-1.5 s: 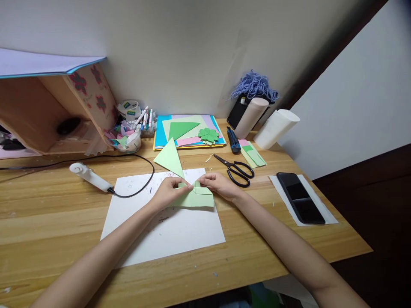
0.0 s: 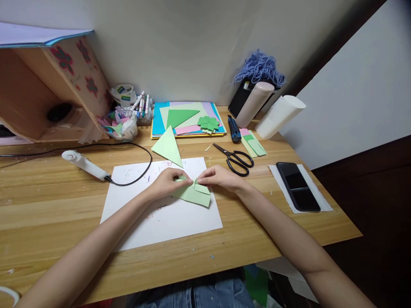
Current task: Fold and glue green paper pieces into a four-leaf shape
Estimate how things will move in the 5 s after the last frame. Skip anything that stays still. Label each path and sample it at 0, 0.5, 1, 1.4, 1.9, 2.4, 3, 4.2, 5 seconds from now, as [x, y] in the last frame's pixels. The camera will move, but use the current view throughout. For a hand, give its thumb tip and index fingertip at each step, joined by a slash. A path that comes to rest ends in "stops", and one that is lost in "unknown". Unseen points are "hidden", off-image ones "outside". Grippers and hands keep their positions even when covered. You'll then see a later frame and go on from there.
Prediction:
left hand: [192, 181]/[191, 185] [193, 180]/[191, 184] [192, 179]/[190, 183] [193, 178]/[190, 182] [193, 180]/[190, 184] [193, 180]/[190, 184] [192, 180]/[190, 184] [186, 167]/[186, 179] [188, 178]/[188, 181]
right hand: [199, 183]/[197, 184] [197, 181]/[198, 183] [196, 177]/[195, 181] [195, 176]/[195, 181] [199, 182]/[196, 186] [199, 181]/[198, 185] [195, 181]/[195, 183] [194, 176]/[196, 177] [193, 180]/[194, 181]

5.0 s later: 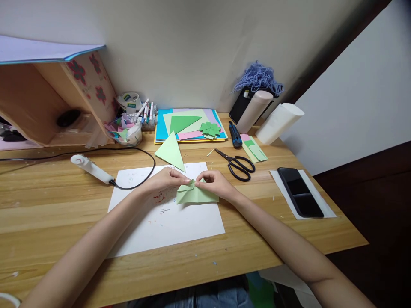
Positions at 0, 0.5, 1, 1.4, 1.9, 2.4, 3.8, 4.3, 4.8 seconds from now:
light green folded paper: [196, 193] [196, 193] [196, 196] [196, 196] [196, 198] [195, 197] [209, 203] [207, 197] [197, 184]
left hand: [191, 183]/[191, 186] [190, 182]/[188, 190] [192, 189]/[190, 188] [191, 186]/[190, 188] [192, 186]/[189, 191] [192, 185]/[191, 189] [206, 194]/[204, 195] [202, 189]/[201, 189] [193, 177]/[192, 178]
right hand: [195, 184]/[197, 186] [196, 184]/[198, 186] [196, 187]/[197, 188] [196, 186]/[197, 188] [196, 189]/[197, 190] [196, 188]/[197, 189] [290, 188]/[311, 183] [270, 170]/[271, 164] [206, 172]/[205, 175]

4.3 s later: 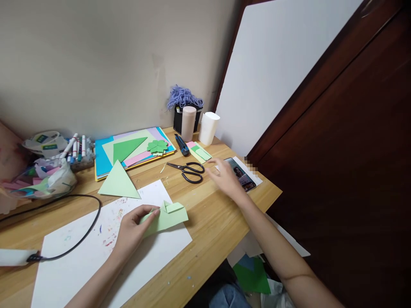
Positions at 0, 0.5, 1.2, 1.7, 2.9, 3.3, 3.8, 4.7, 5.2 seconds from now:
light green folded paper: [165, 218] [153, 209] [157, 216] [158, 217] [158, 215] [161, 216] [162, 218] [162, 221] [160, 223]
left hand: [158, 213]/[158, 213] [145, 205]/[147, 205] [156, 208]/[155, 210] [156, 211]/[154, 208] [155, 209]/[152, 209] [158, 212]/[155, 212] [159, 211]/[157, 214] stops
right hand: [208, 171]/[209, 165] [157, 194]/[159, 197] [160, 200]/[160, 201] [161, 201]/[159, 202] [160, 201]/[158, 203] [164, 204]/[161, 205] [164, 206]/[163, 209] [164, 209]/[163, 211] [158, 210]/[159, 210]

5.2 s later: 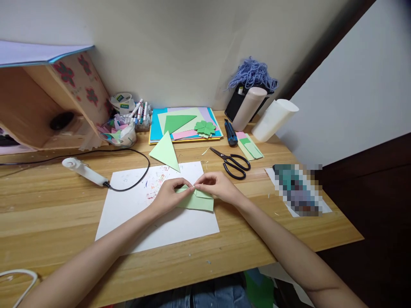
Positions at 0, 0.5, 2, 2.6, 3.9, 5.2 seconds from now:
left hand: [194, 188]/[193, 191] [195, 189]/[192, 190] [194, 185]/[196, 191] [189, 179]/[192, 186] [194, 188]/[192, 182] [197, 190]/[194, 180]
right hand: [196, 187]/[196, 187] [196, 186]/[196, 187] [198, 180]/[196, 180] [202, 184]/[188, 180] [197, 188]/[202, 191] [196, 190]/[200, 192]

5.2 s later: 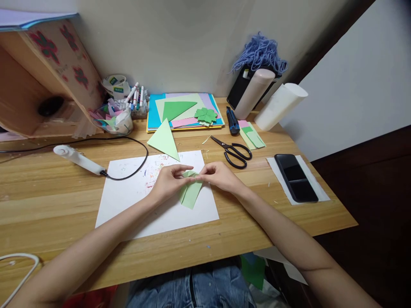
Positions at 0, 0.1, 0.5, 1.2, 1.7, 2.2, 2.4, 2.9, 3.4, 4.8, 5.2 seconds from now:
light green folded paper: [191, 189] [191, 190] [191, 189] [190, 190] [189, 191] [189, 192] [188, 191] [188, 184] [192, 167] [188, 172] [188, 175]
left hand: [197, 179]/[193, 169] [197, 179]/[193, 169] [197, 180]/[193, 171] [195, 180]/[193, 171] [195, 180]/[194, 171] [195, 181]/[194, 169] [195, 179]/[194, 168] [191, 173]/[192, 165] [187, 168]/[187, 167] [190, 169]/[192, 175] [191, 169]/[191, 177]
right hand: [196, 179]/[200, 181] [196, 179]/[200, 181] [197, 179]/[200, 181] [194, 175]/[194, 176] [192, 174]/[193, 176] [193, 174]/[194, 177] [195, 177]/[200, 182] [194, 178]/[196, 180] [201, 168]/[199, 161] [201, 168]/[186, 160] [199, 171]/[187, 161]

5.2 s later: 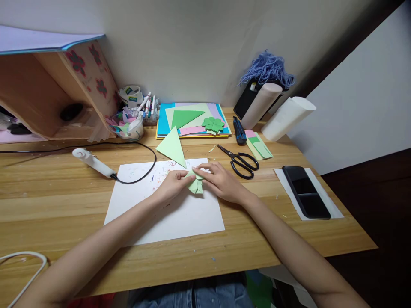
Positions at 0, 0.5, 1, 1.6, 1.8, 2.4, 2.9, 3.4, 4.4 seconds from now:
light green folded paper: [195, 182] [198, 187] [197, 190] [198, 188] [197, 188] [198, 184] [199, 186] [192, 181] [192, 180]
left hand: [198, 176]/[198, 184] [200, 182]/[198, 189] [200, 184]/[199, 188] [200, 183]/[199, 185] [199, 181]/[198, 187] [200, 182]/[200, 183] [201, 183]/[198, 185] [195, 176]/[193, 180] [197, 177]/[190, 187]
right hand: [206, 179]/[194, 168] [204, 179]/[207, 183] [204, 183]/[207, 187] [203, 180]/[208, 184] [203, 179]/[209, 184] [205, 181]/[208, 182] [204, 179]/[210, 183] [203, 186]/[200, 180] [197, 187]/[203, 188]

